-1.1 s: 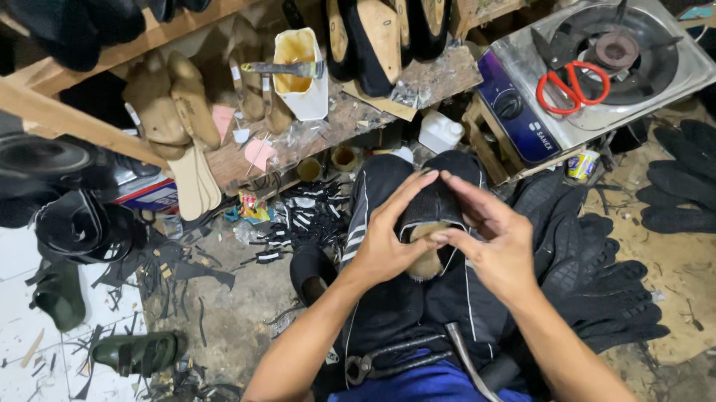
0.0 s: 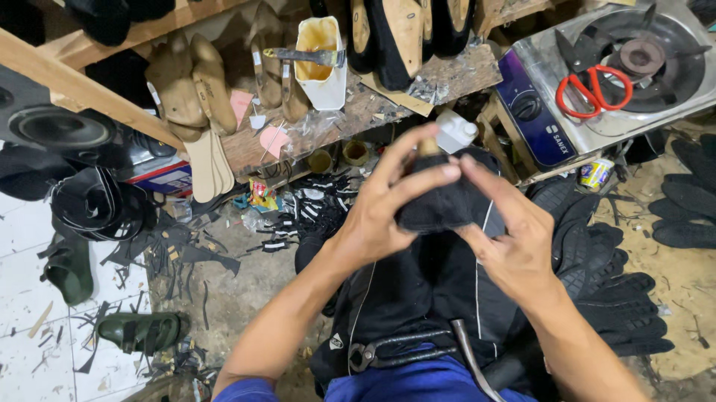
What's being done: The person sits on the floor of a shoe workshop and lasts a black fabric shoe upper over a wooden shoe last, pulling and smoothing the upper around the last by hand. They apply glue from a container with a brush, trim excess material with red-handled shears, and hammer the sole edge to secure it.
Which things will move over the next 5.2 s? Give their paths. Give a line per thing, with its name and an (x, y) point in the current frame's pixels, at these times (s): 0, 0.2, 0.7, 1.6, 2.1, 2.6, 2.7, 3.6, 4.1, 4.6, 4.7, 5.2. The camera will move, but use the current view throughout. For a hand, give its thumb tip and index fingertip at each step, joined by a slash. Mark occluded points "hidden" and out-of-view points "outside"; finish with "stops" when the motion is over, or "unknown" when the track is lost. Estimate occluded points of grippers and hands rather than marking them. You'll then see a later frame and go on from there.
black shoe upper on wooden last: (436, 192) (400, 164) (416, 181) (431, 176) (426, 182) (421, 185) (425, 185) (429, 180) (427, 172) (431, 166) (432, 164) (442, 170)
metal pincers: (397, 349) (397, 349) (387, 356) (468, 217) (446, 242) (426, 243) (424, 243) (442, 229) (451, 211) (466, 198) (465, 201) (461, 205)
left hand: (442, 218)/(450, 167) (404, 179)/(359, 140) (384, 206)/(369, 181) (415, 201)/(423, 161) (386, 219)/(390, 185) (385, 226)/(393, 190) (386, 227)/(394, 189) (404, 205)/(411, 167) (416, 194)/(424, 150) (429, 185)/(428, 144) (430, 185)/(428, 146) (441, 177)/(444, 144)
right hand: (454, 225)/(472, 171) (438, 266)/(452, 240) (393, 360)/(396, 337) (453, 222)/(451, 225) (436, 244)/(430, 235) (416, 257)/(430, 247) (416, 254)/(430, 246) (445, 246)/(453, 231) (470, 236)/(467, 216) (483, 231)/(480, 204) (480, 225)/(478, 204) (466, 237)/(462, 223)

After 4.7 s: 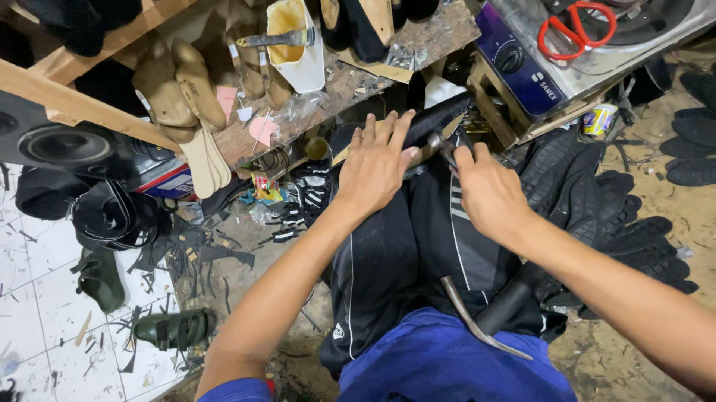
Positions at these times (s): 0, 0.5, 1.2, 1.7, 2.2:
black shoe upper on wooden last: (414, 128) (424, 132) (431, 138) (424, 147) (422, 145)
metal pincers: (452, 161) (450, 166) (446, 287) stops
black-handled hammer with curved metal head: (510, 298) (510, 298) (530, 338) (656, 227) (485, 161)
left hand: (415, 149)/(408, 110) (424, 139)/(423, 106) (438, 152)/(438, 113) (422, 163)/(427, 122) (423, 158)/(427, 121)
right hand: (470, 183)/(465, 161) (459, 196)/(453, 184) (565, 338)/(535, 320) (577, 214)/(544, 201) (464, 185)/(471, 173)

